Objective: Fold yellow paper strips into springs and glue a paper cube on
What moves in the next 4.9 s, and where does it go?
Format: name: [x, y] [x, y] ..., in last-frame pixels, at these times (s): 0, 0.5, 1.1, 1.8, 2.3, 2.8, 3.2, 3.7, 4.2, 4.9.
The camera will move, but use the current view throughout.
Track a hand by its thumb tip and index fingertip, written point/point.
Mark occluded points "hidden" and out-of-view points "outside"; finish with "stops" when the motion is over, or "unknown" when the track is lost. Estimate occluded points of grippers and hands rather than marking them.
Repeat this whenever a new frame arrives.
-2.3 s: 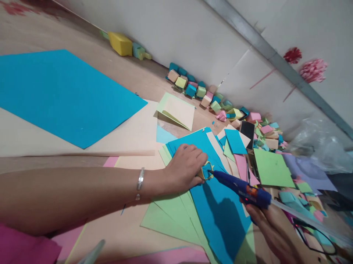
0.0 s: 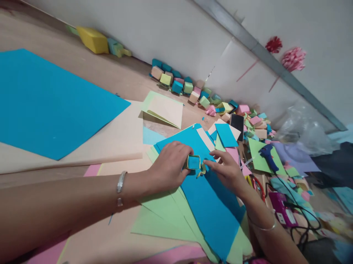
small yellow paper cube: [194, 163] [197, 169] [195, 172] [198, 173] [198, 172] [198, 171] [198, 171] [198, 170] [199, 171] [200, 163]
folded yellow paper spring: [202, 170] [207, 163] [203, 169] [203, 169] [203, 167] [201, 166] [202, 167] [202, 165] [204, 169] [200, 154]
left hand: [192, 168]/[191, 160] [195, 181]/[197, 163] [198, 162]/[200, 168] [203, 164]/[197, 167] [203, 165]/[196, 168] [201, 167]/[196, 170] [201, 167]/[193, 171] [200, 166]/[195, 170] [184, 162]/[200, 164] [196, 166]/[197, 144]
right hand: [215, 165]/[205, 165] [221, 170]/[213, 168] [212, 172]/[206, 169] [210, 175]/[203, 172] [208, 176]/[202, 172] [206, 175]/[201, 173] [205, 175]/[199, 173] [204, 175]/[199, 173] [223, 171]/[211, 167] [214, 171]/[212, 157]

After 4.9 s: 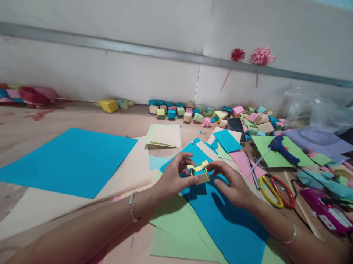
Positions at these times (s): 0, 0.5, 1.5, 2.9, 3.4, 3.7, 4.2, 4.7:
small yellow paper cube: [201, 175] [206, 180] [203, 178] [204, 180] [203, 181] [202, 183] [208, 175] [206, 182]
folded yellow paper spring: [197, 167] [207, 169] [200, 173] [202, 174] [201, 175] [200, 177] [198, 177] [196, 183]
left hand: [198, 179]/[194, 158] [204, 193]/[204, 180] [204, 186]/[203, 179] [198, 174]/[202, 175] [200, 176]/[199, 182] [200, 177]/[199, 184] [202, 188]/[201, 168] [196, 182]/[202, 168]
right hand: [217, 180]/[209, 167] [207, 189]/[203, 169] [210, 185]/[205, 169] [210, 185]/[206, 170] [210, 186]/[204, 172] [209, 189]/[204, 175] [212, 182]/[212, 163] [208, 185]/[208, 168]

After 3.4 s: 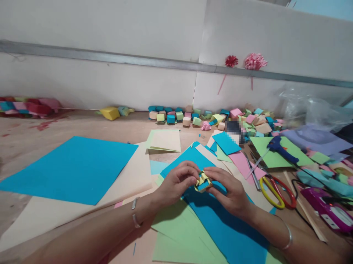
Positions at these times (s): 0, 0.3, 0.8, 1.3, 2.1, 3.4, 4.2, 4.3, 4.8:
small yellow paper cube: [204, 183] [202, 186] [208, 178] [206, 185] [187, 147] [177, 121] stops
folded yellow paper spring: [201, 178] [201, 180] [198, 179] [197, 187] [178, 151] hidden hidden hidden hidden
left hand: [200, 179]/[200, 184] [200, 180]/[199, 187] [203, 191]/[201, 171] [197, 186]/[202, 171] [189, 167]/[179, 149] [190, 179]/[193, 166] [207, 214]/[210, 203] [208, 213]/[207, 201] [213, 235]/[203, 221]
right hand: [210, 189]/[204, 175] [210, 191]/[204, 178] [212, 185]/[211, 165] [209, 187]/[208, 171] [190, 148]/[189, 138] [179, 119]/[179, 115] [209, 193]/[201, 185] [207, 193]/[202, 186] [205, 208]/[204, 203]

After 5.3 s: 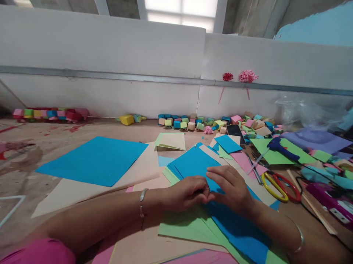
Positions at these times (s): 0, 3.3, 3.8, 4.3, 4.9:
peach paper square: [172, 140] [302, 107] [196, 157] [200, 177] [207, 181]
light green paper square: [159, 140] [292, 131] [167, 171] [180, 178] [197, 193]
right hand: [210, 199]/[207, 177] [320, 125]/[317, 128] [207, 182]/[199, 174] [214, 165]/[210, 162] [216, 165]/[212, 156]

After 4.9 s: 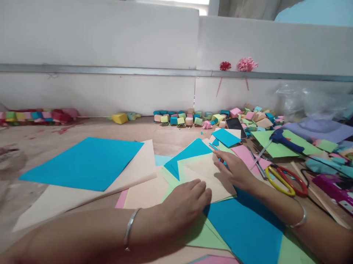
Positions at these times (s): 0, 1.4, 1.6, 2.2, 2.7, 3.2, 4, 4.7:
peach paper square: [207, 178] [203, 168] [203, 168] [199, 169] [200, 165] [201, 164] [198, 170] [198, 170]
left hand: [205, 201]/[210, 198] [195, 164]/[193, 165] [193, 164]/[193, 164] [198, 166]/[197, 165] [195, 159]/[194, 171] [195, 163]/[197, 164] [193, 158]/[190, 163] [190, 157]/[188, 164]
right hand: [216, 161]/[212, 152] [221, 154]/[216, 151] [224, 153]/[219, 143] [218, 169]/[214, 171] [216, 165]/[219, 172] [218, 163]/[221, 166] [216, 166]/[220, 172] [215, 167]/[219, 171]

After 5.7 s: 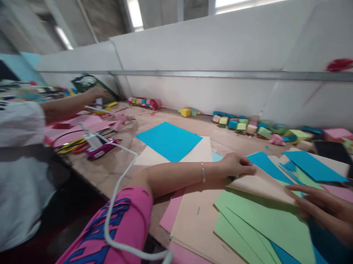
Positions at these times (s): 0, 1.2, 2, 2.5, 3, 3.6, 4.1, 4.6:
peach paper square: [262, 186] [260, 193] [266, 192] [268, 191] [266, 192] [252, 189] [244, 190] [245, 190]
left hand: [258, 172]/[252, 173] [253, 194]/[253, 186] [256, 186]/[267, 193] [260, 188]/[267, 195] [259, 189]/[268, 197] [258, 191]/[266, 198] [257, 192]/[262, 198] [254, 191]/[266, 192]

